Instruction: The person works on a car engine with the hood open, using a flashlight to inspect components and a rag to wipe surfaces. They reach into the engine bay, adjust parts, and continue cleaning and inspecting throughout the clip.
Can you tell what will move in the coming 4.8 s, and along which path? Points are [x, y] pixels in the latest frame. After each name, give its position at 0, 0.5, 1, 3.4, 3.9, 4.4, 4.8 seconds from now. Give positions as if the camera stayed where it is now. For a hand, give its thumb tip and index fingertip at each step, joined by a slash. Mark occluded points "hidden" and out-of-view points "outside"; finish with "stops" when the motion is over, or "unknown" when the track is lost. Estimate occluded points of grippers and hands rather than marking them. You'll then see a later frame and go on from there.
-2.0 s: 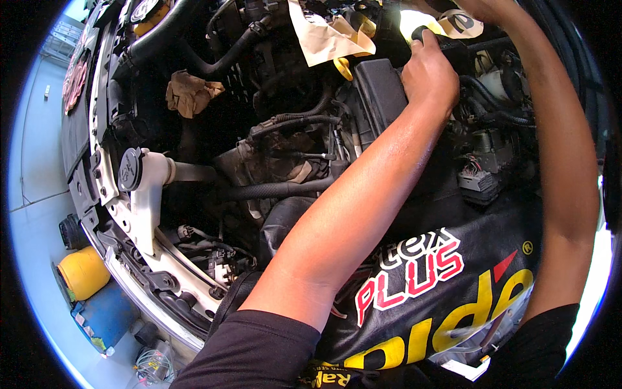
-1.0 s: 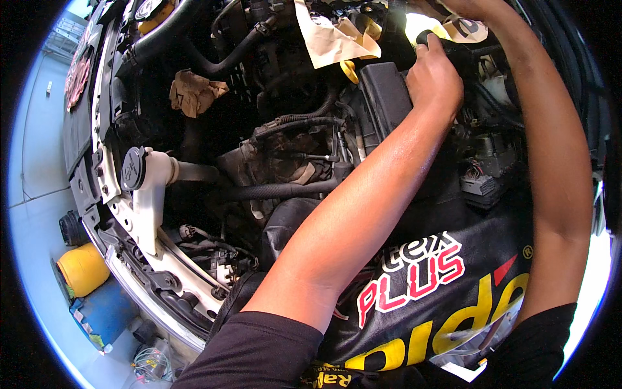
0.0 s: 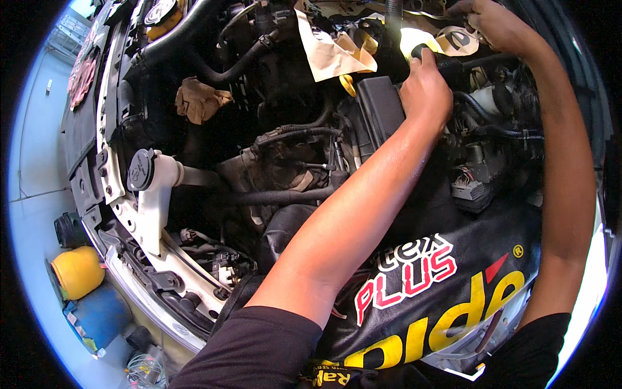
black flashlight: [430, 57] [442, 62] [434, 50] [411, 47] [403, 37] [424, 40] [413, 44]
long thin metal tool: [433, 16] [453, 23] [458, 30] hidden hidden hidden hidden
left hand: [437, 83]/[425, 62] [435, 82]/[426, 59] [434, 65]/[416, 39] [425, 62]/[416, 34] [423, 50]/[404, 26] [429, 57]/[414, 37] [428, 59]/[416, 40]
right hand: [473, 28]/[452, 20] [494, 47]/[475, 32] [472, 45]/[467, 41] unknown

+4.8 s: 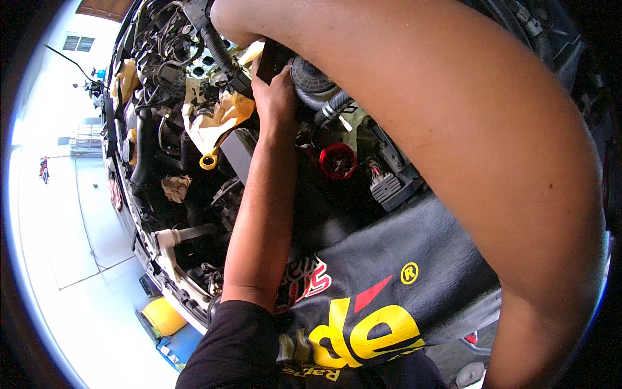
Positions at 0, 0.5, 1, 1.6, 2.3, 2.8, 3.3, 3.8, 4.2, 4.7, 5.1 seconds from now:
black flashlight: [273, 58] [296, 42] [302, 45] [265, 74] [275, 156] [257, 171] [232, 186] stops
long thin metal tool: hidden hidden [270, 32] [303, 86] [269, 168] [264, 172] [306, 100] [261, 120] [232, 135] [240, 152] [256, 185]
left hand: [293, 61]/[277, 49] [298, 59]/[275, 44] [306, 58]/[287, 45] [272, 98]/[259, 66] [278, 182]/[258, 145] [268, 200]/[241, 156] outside outside outside outside unknown

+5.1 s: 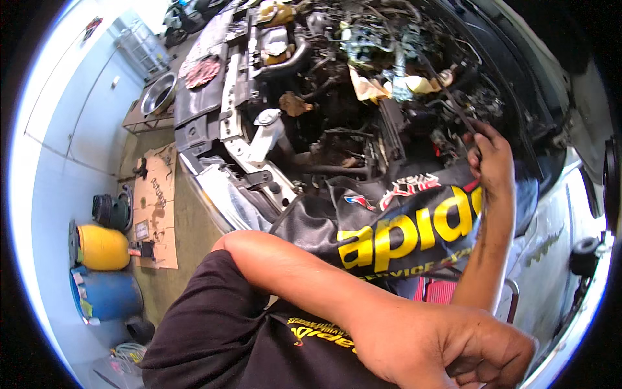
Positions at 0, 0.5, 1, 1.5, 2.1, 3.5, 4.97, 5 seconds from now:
long thin metal tool: [458, 110] [423, 94] [397, 83] [390, 86] [388, 88] [407, 92] [487, 117] [490, 115]
left hand: outside [343, 88]/[348, 91] [367, 96]/[370, 97] [374, 89]/[378, 90] [374, 84]/[379, 86] [360, 75]/[364, 87] [416, 131]/[412, 105] [415, 129]/[412, 104]
right hand: [476, 133]/[468, 121] [450, 113]/[440, 106] [424, 104]/[415, 95] [406, 99]/[402, 92] [394, 98]/[391, 92] [425, 112]/[418, 101] [501, 132]/[498, 123] [502, 129]/[498, 120]

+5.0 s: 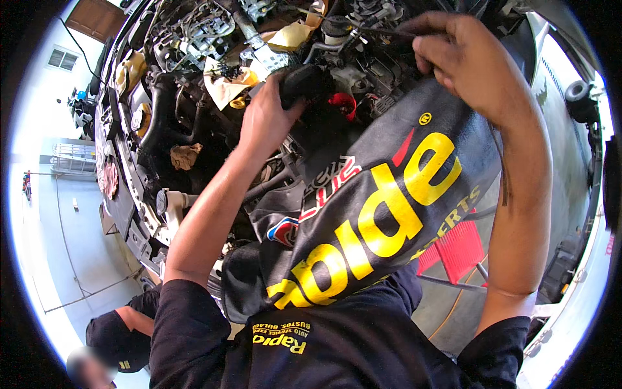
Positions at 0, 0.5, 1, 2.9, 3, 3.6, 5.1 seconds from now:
black flashlight: [300, 85] [311, 46] [286, 48] [256, 58] stops
long thin metal tool: [378, 30] hidden hidden [321, 8] [319, 8] hidden [270, 19]
left hand: [301, 103]/[281, 76] [301, 49]/[283, 42] [299, 54]/[277, 50] [289, 55]/[267, 48] [289, 55]/[267, 48] [283, 54]/[264, 50] [284, 54]/[263, 48]
right hand: [410, 41]/[399, 27] [357, 13]/[365, 12] [301, 13]/[303, 17] [280, 14]/[272, 19] [277, 15]/[270, 22] [299, 16]/[298, 14] [279, 19]/[278, 16]

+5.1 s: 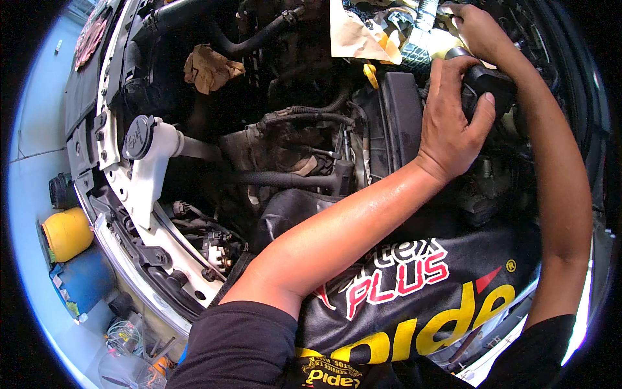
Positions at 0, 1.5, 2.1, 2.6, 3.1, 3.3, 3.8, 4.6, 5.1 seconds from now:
black flashlight: [484, 80] [478, 76] [486, 82] [487, 83] [487, 84] [489, 83] [490, 48] [527, 58] [523, 39]
long thin metal tool: [442, 12] hidden [438, 20] [463, 16] [489, 25] [488, 35] hidden hidden [443, 30]
left hand: [487, 99]/[471, 62] [483, 93]/[463, 58] [490, 98]/[472, 61] [487, 98]/[470, 62] [489, 100]/[473, 64] [489, 99]/[473, 63] [491, 61]/[473, 29] [535, 73]/[509, 43] [532, 56]/[506, 32]
right hand: [453, 23]/[450, 17] [440, 26]/[438, 18] [458, 26]/[457, 23] [494, 22]/[481, 13] [522, 41]/[510, 31] [521, 53]/[509, 44] [477, 53]/[470, 43] [483, 56]/[477, 48] [485, 55]/[478, 46]

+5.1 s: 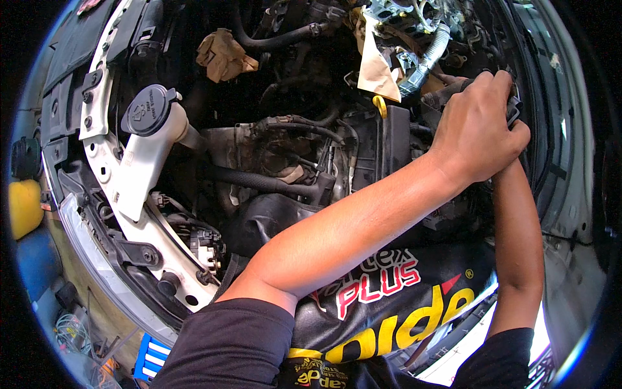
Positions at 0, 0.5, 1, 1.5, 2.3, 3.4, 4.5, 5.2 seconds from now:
black flashlight: [511, 107] [512, 112] [513, 114] [514, 120] [518, 127] [492, 109] hidden hidden
long thin metal tool: [434, 72] [442, 71] [442, 72] [449, 74] hidden [440, 75] [440, 84] [440, 77]
left hand: [514, 121]/[499, 98] [515, 125]/[499, 101] [515, 127]/[501, 105] [518, 131]/[504, 108] [522, 143]/[509, 120] [522, 146]/[513, 127] [490, 184]/[483, 174] [485, 201]/[487, 192]
right hand: [465, 101]/[460, 91] [465, 98]/[460, 89] [465, 99]/[460, 89] [463, 99]/[458, 89] [457, 98]/[450, 89] [448, 99]/[443, 89] [440, 98]/[436, 88] [431, 93]/[429, 90]

